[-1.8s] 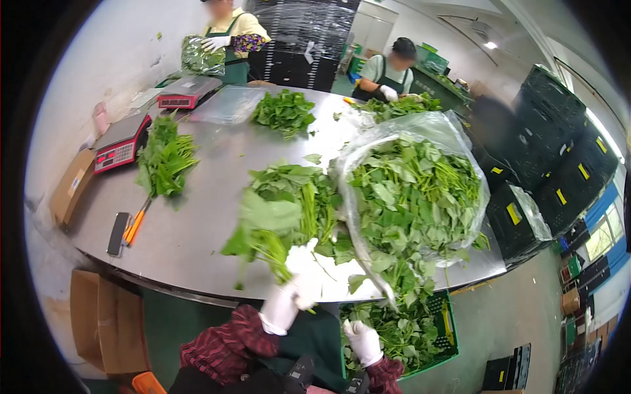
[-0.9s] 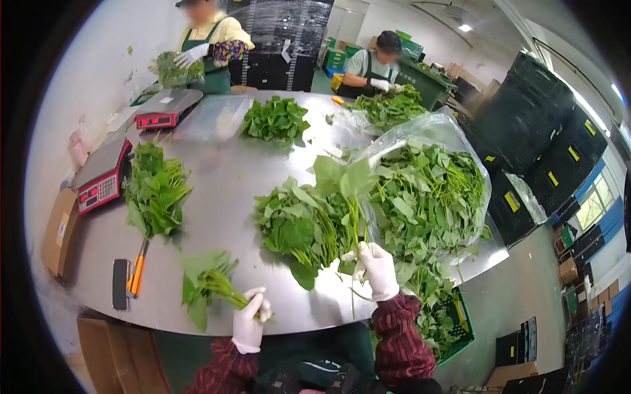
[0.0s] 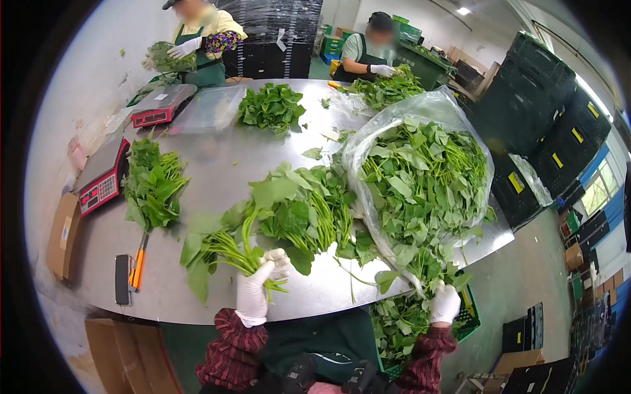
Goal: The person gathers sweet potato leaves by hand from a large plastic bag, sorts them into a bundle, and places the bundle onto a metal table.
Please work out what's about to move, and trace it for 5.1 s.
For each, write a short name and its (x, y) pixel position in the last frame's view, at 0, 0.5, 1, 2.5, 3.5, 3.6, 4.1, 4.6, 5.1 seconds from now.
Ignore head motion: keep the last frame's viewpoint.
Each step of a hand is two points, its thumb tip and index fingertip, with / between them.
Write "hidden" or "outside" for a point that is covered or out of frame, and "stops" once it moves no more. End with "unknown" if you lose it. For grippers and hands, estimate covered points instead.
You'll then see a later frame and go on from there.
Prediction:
bundle of sweet potato leaves: (229, 251) (195, 251) (241, 246) (259, 219) (281, 216) (298, 214) (271, 214) (269, 211) (257, 232)
left hand: (271, 260)/(274, 253) (231, 269)/(231, 254) (287, 261)/(289, 258) (295, 246)/(296, 237) (315, 242)/(313, 244) (326, 248)/(325, 249) (302, 233)/(308, 239) (299, 237)/(299, 241) (284, 270)/(293, 262)
right hand: (436, 283)/(439, 292) (330, 224)/(339, 232) (327, 257)/(319, 266) (410, 255)/(428, 259) (353, 272)/(366, 240) (330, 269)/(329, 250) (353, 254)/(346, 252) (428, 268)/(441, 261) (292, 292)/(295, 294)

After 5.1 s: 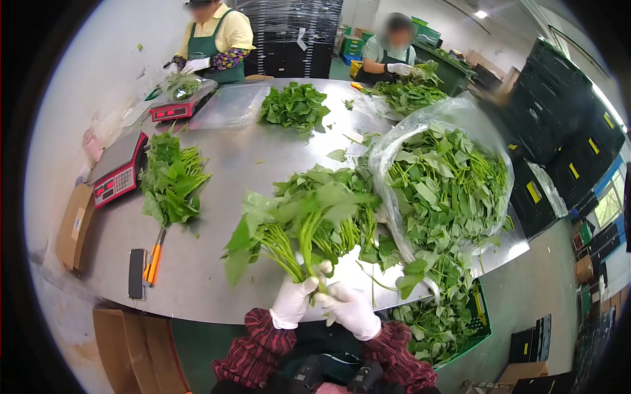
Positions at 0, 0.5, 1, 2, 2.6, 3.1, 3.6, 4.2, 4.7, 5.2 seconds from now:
bundle of sweet potato leaves: (286, 234) (258, 247) (234, 243) (290, 241) (261, 240) (272, 245) (270, 245) (232, 247) (277, 236) (260, 249)
left hand: (313, 275)/(321, 266) (289, 270)/(301, 268) (264, 268)/(269, 261) (323, 271)/(322, 267) (293, 262)/(301, 261) (303, 270)/(311, 270) (293, 264)/(301, 265) (265, 262)/(267, 258) (317, 261)/(315, 258) (292, 257)/(297, 260)
right hand: (318, 296)/(321, 298) (346, 269)/(347, 272) (372, 211)/(379, 214) (321, 283)/(324, 284) (360, 264)/(359, 267) (395, 262)/(387, 268) (365, 262)/(369, 266) (358, 231)/(367, 237) (319, 276)/(330, 278) (385, 259)/(379, 259)

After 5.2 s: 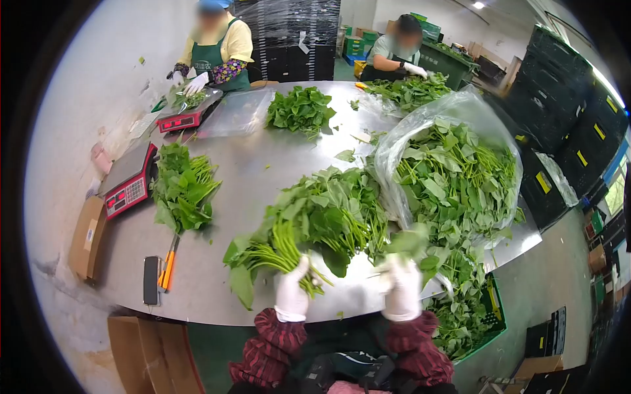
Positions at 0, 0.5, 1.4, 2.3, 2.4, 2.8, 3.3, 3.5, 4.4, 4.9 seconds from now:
bundle of sweet potato leaves: (271, 251) (305, 248) (234, 251) (275, 244) (282, 242) (251, 246) (280, 252) (285, 255) (262, 253) (258, 260)
left hand: (303, 257)/(309, 260) (335, 281)/(334, 278) (266, 262)/(267, 258) (324, 266)/(322, 264) (328, 266)/(323, 261) (301, 258)/(296, 256) (321, 273)/(321, 267) (327, 279)/(327, 272) (298, 265)/(297, 257) (292, 276)/(291, 261)
right hand: (395, 256)/(389, 256) (349, 294)/(357, 271) (374, 224)/(381, 235) (338, 275)/(348, 279) (332, 280)/(339, 281) (351, 282)/(349, 277) (330, 257)/(333, 253) (330, 269)/(333, 278) (457, 243)/(466, 249) (304, 307)/(305, 301)

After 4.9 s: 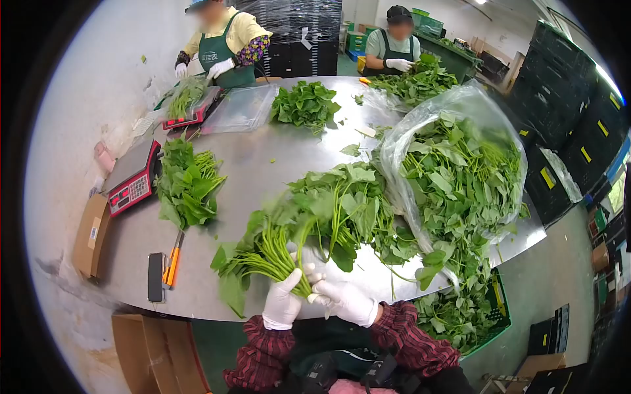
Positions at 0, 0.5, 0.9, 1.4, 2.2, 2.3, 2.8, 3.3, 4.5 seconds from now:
bundle of sweet potato leaves: (264, 254) (249, 252) (295, 235) (286, 236) (286, 243) (291, 241) (300, 248) (279, 244) (311, 237)
left hand: (299, 269)/(298, 254) (288, 272)/(283, 262) (332, 265)/(331, 255) (313, 262)/(311, 254) (309, 261)/(310, 253) (317, 265)/(317, 255) (326, 284)/(330, 257) (316, 272)/(305, 244) (338, 273)/(333, 256)
right hand: (311, 302)/(312, 295) (327, 244)/(336, 254) (333, 274)/(341, 271) (429, 237)/(433, 248) (372, 257)/(369, 270) (347, 273)/(341, 283) (379, 267)/(377, 268) (377, 227)/(381, 231) (344, 266)/(346, 268)

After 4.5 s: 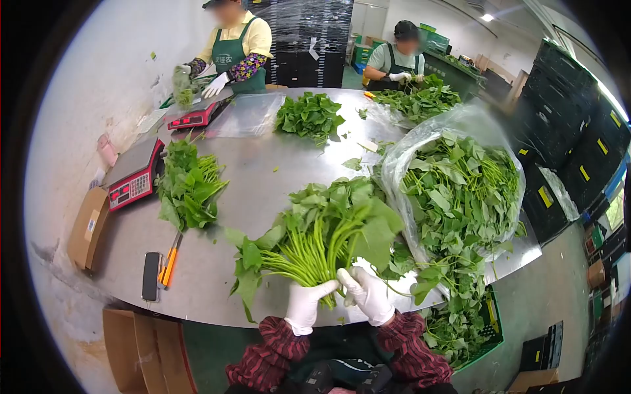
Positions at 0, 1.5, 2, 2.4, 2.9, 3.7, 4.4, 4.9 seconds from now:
bundle of sweet potato leaves: (311, 248) (312, 259) (275, 265) (284, 261) (227, 303) (204, 318) (234, 360) (140, 168)
left hand: (335, 284)/(331, 268) (338, 304)/(338, 289) (291, 271)/(290, 262) (269, 261)/(264, 251) (270, 315)/(271, 300) (259, 348)/(246, 328) (252, 353)/(261, 331) (152, 161)/(167, 135)
right hand: (342, 278)/(344, 280) (379, 259)/(377, 252) (427, 250)/(429, 262) (372, 284)/(374, 283) (249, 339)/(243, 308) (249, 324)/(248, 301) (274, 354)/(260, 338) (305, 307)/(307, 299)

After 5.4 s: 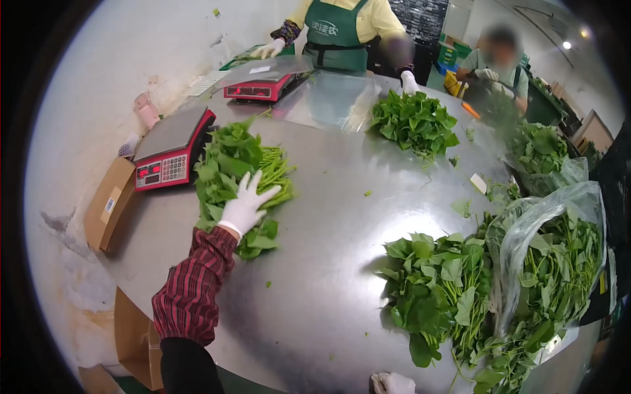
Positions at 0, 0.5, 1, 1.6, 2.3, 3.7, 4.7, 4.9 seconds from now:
bundle of sweet potato leaves: (242, 169) (253, 149) (246, 159) stops
sweet potato leaf sprig: hidden hidden hidden (518, 303) (407, 370) (488, 350) (463, 356) (429, 368)
left hand: (264, 216)/(278, 188) (267, 171)/(276, 146) (340, 334)/(348, 331) outside outside/(436, 386) (406, 393)/(419, 380) outside outside
right hand: (374, 378)/(378, 380) (370, 381)/(376, 381) (441, 372)/(440, 373) (499, 353)/(491, 360) outside outside outside outside/(403, 391)

